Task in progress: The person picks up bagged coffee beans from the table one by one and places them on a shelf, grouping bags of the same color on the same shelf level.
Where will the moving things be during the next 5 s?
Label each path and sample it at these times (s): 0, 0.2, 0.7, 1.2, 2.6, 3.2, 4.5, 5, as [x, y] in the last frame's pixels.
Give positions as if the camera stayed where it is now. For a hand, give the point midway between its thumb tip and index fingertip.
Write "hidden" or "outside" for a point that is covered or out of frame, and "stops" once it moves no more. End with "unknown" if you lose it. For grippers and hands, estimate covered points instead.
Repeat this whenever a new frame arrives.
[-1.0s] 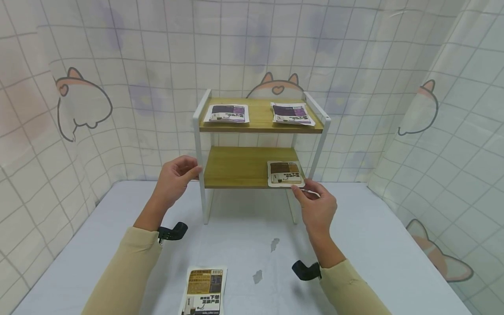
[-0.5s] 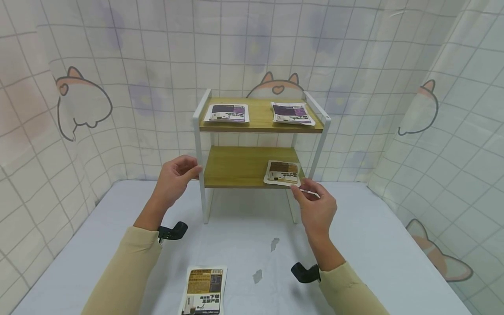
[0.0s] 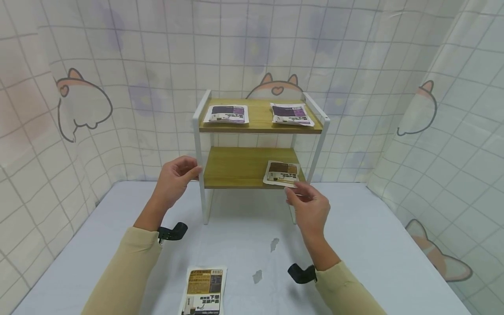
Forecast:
right hand: [288, 184] [289, 183] [289, 181] [289, 180] [283, 192] [268, 211] [239, 258] [233, 269]

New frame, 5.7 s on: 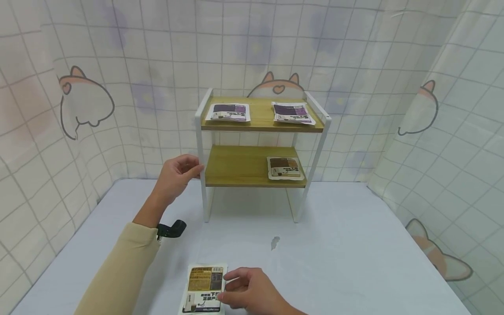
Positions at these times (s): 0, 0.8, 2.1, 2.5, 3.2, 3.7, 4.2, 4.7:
right hand: [221, 283] [217, 284] [220, 273] [221, 274] [220, 271] [210, 283] [208, 278] [209, 276]

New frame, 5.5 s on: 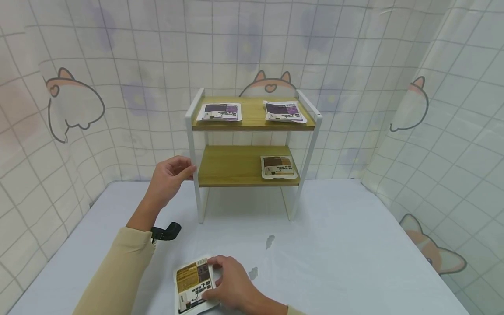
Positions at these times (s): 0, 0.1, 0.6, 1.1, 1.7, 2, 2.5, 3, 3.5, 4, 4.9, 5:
white and brown coffee bag: [195, 285] [195, 285] [197, 285] [196, 285] [198, 281] [199, 280] [204, 268] [209, 255] [214, 241] [218, 231] [222, 217] [222, 217]
right hand: [206, 274] [206, 273] [208, 275] [208, 280] [210, 277] [211, 275] [215, 267] [220, 252] [224, 240] [227, 230] [237, 214] [237, 214]

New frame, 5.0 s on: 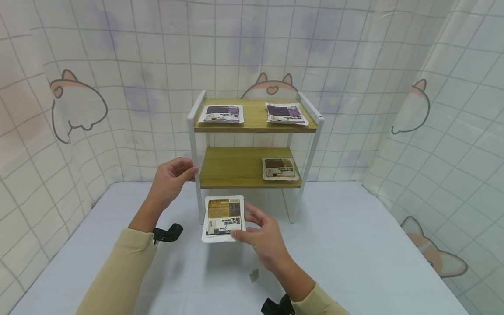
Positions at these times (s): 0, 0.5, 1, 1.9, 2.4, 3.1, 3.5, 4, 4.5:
white and brown coffee bag: [224, 219] [226, 209] [224, 202] [223, 192] [222, 188] [221, 188] [222, 186] [221, 183] [222, 180]
right hand: [238, 215] [239, 208] [237, 201] [236, 193] [234, 190] [229, 194] [232, 191] [231, 189] [231, 187]

